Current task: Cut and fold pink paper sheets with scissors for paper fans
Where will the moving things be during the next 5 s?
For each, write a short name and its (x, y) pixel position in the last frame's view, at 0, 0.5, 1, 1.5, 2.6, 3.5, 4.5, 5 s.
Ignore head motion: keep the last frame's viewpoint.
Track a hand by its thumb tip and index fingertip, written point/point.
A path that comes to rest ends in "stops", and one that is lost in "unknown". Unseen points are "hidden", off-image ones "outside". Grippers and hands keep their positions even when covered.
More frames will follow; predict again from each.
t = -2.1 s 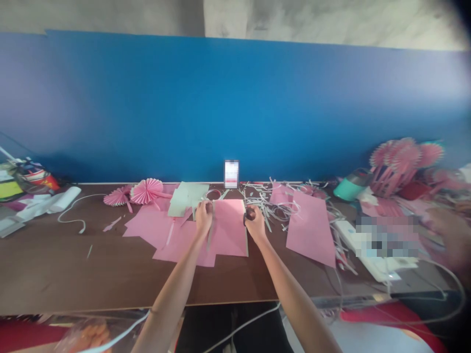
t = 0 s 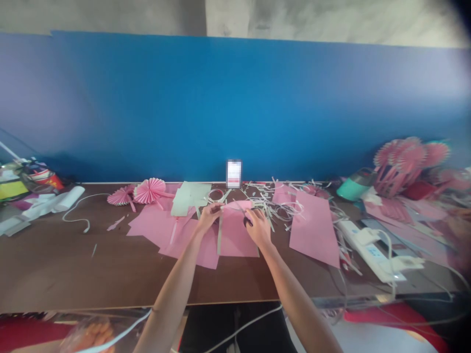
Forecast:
pink sheet with cream edge strips: (238, 228) (228, 234) (233, 237) (236, 238) (235, 237) (236, 238) (230, 237) (231, 237)
left hand: (223, 211)/(225, 205) (221, 207)/(224, 206) (221, 208)/(225, 205) (224, 210)/(227, 207) (224, 210)/(225, 207) (226, 213)/(226, 212) (215, 203)/(215, 204) (212, 203)/(208, 200)

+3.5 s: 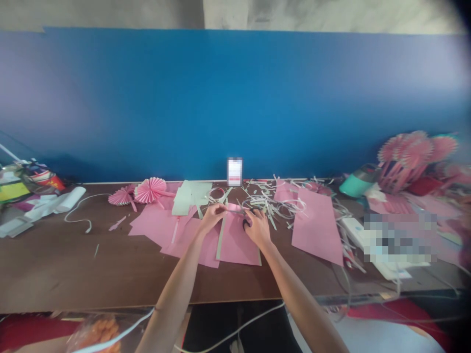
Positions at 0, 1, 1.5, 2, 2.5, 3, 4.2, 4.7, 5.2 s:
black-handled scissors: (244, 218) (253, 212) (254, 212) (251, 213) (246, 215) (244, 219) stops
pink sheet with cream edge strips: (238, 236) (232, 236) (232, 235) (232, 239) (239, 237) (229, 245) stops
left hand: (227, 212)/(227, 211) (216, 202)/(216, 203) (213, 201)/(209, 199) unknown
right hand: (248, 222)/(244, 210) (250, 218)/(254, 206) (249, 217)/(254, 207) (248, 219)/(252, 208) (245, 220)/(244, 213) (241, 225)/(238, 218) (241, 229)/(237, 222) stops

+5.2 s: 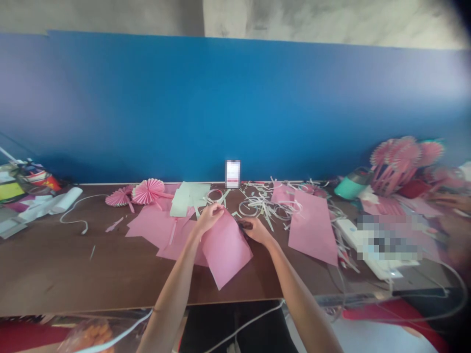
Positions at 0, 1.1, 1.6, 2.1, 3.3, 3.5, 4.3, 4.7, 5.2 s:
black-handled scissors: (241, 223) (243, 222) (244, 222) (244, 222) (248, 215) (252, 213) (252, 214) (259, 210) (262, 206)
pink sheet with cream edge strips: (226, 247) (228, 248) (229, 247) (230, 250) (228, 226) (226, 226) (230, 226) (238, 220) (238, 201)
plain pink paper sheet: (188, 244) (188, 244) (188, 244) (188, 244) (188, 244) (188, 244) (188, 244) (188, 244) (198, 250)
left hand: (224, 211)/(225, 211) (225, 208)/(227, 209) (225, 208)/(227, 210) (227, 210)/(230, 212) (209, 203)/(217, 203) (208, 203)/(217, 202) (214, 205)/(221, 203) (212, 205)/(218, 206) (229, 262)/(223, 240)
right hand: (242, 230)/(236, 223) (240, 228)/(236, 219) (241, 227)/(237, 218) (243, 227)/(237, 218) (246, 217)/(248, 210) (247, 216)/(250, 209) (248, 216)/(248, 211) (257, 214)/(257, 208) (257, 204)/(261, 200)

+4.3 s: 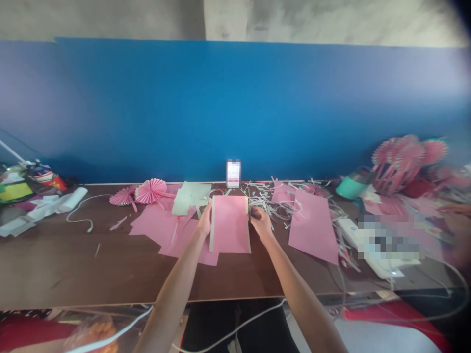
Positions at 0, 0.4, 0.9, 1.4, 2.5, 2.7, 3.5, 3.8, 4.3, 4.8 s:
black-handled scissors: (252, 213) (260, 209) (262, 205) hidden (258, 204) (254, 211) (258, 218) (250, 210) stops
pink sheet with cream edge strips: (230, 224) (238, 218) (238, 199) hidden (165, 208) (165, 208) (165, 208) (165, 208) (165, 208) (160, 206)
plain pink paper sheet: (190, 242) (190, 242) (199, 248) (210, 251) (229, 219) (217, 210) (250, 211) (239, 212) (232, 219) (234, 214)
left hand: (215, 204)/(221, 202) (213, 204)/(219, 205) (230, 260)/(224, 238) (233, 271)/(238, 259) (213, 226)/(225, 226) (203, 209)/(213, 203) (237, 217)/(245, 215) (228, 218)/(239, 216) (192, 211)/(188, 210) (182, 213)/(176, 212)
right hand: (248, 215)/(248, 210) (258, 212)/(258, 207) (257, 203)/(261, 199) unknown

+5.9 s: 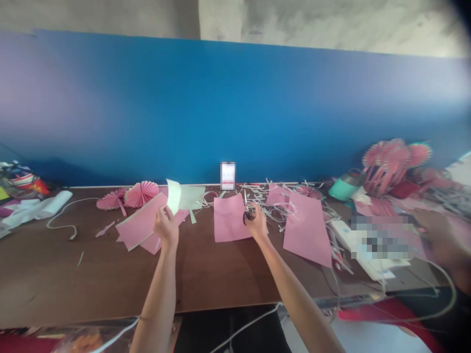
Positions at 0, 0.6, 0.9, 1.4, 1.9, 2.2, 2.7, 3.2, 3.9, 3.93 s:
black-handled scissors: (248, 210) (250, 212) (251, 211) (237, 218) (229, 223) (228, 223) (230, 222) (238, 213) (248, 212) (247, 212)
plain pink paper sheet: (232, 218) (228, 215) (227, 216) (226, 224) (223, 229) (223, 229) (223, 229) (223, 229) (228, 217) (228, 217)
cream paper rectangle: (173, 196) (239, 206) (237, 211) (224, 231) (220, 236) (220, 236) (221, 234) (221, 234) (225, 223) (224, 224)
left hand: (168, 209)/(167, 207) (230, 226)/(234, 221) (218, 215)/(211, 205) (219, 213)/(214, 203) (214, 211)/(214, 208) (211, 210)/(211, 206) (186, 211)/(184, 205) (195, 211)/(194, 204) (217, 213)/(208, 204) (217, 214)/(210, 205)
right hand: (247, 216)/(250, 205) (247, 215)/(245, 210) (246, 214)/(245, 208) (240, 223)/(235, 214) (234, 226)/(229, 218) (234, 227)/(228, 218) (236, 226)/(230, 218) (239, 222)/(236, 213) (244, 214)/(246, 207) (244, 215)/(245, 208)

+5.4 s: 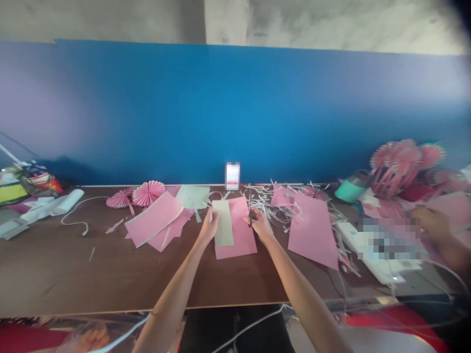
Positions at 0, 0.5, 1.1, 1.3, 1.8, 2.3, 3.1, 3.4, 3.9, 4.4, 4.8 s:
cream paper rectangle: (223, 223) (224, 222) (220, 220) (216, 218) (227, 222) (230, 224) (231, 225) (234, 221) (234, 222) (225, 211) (223, 208)
left hand: (219, 212)/(221, 209) (219, 212)/(220, 214) (214, 211)/(213, 218) (208, 210)/(209, 218) (221, 214)/(221, 215) (225, 214)/(225, 216) (226, 215)/(228, 213) (208, 210)/(208, 207) (224, 214)/(225, 207) (226, 215)/(223, 206) (223, 214)/(220, 204)

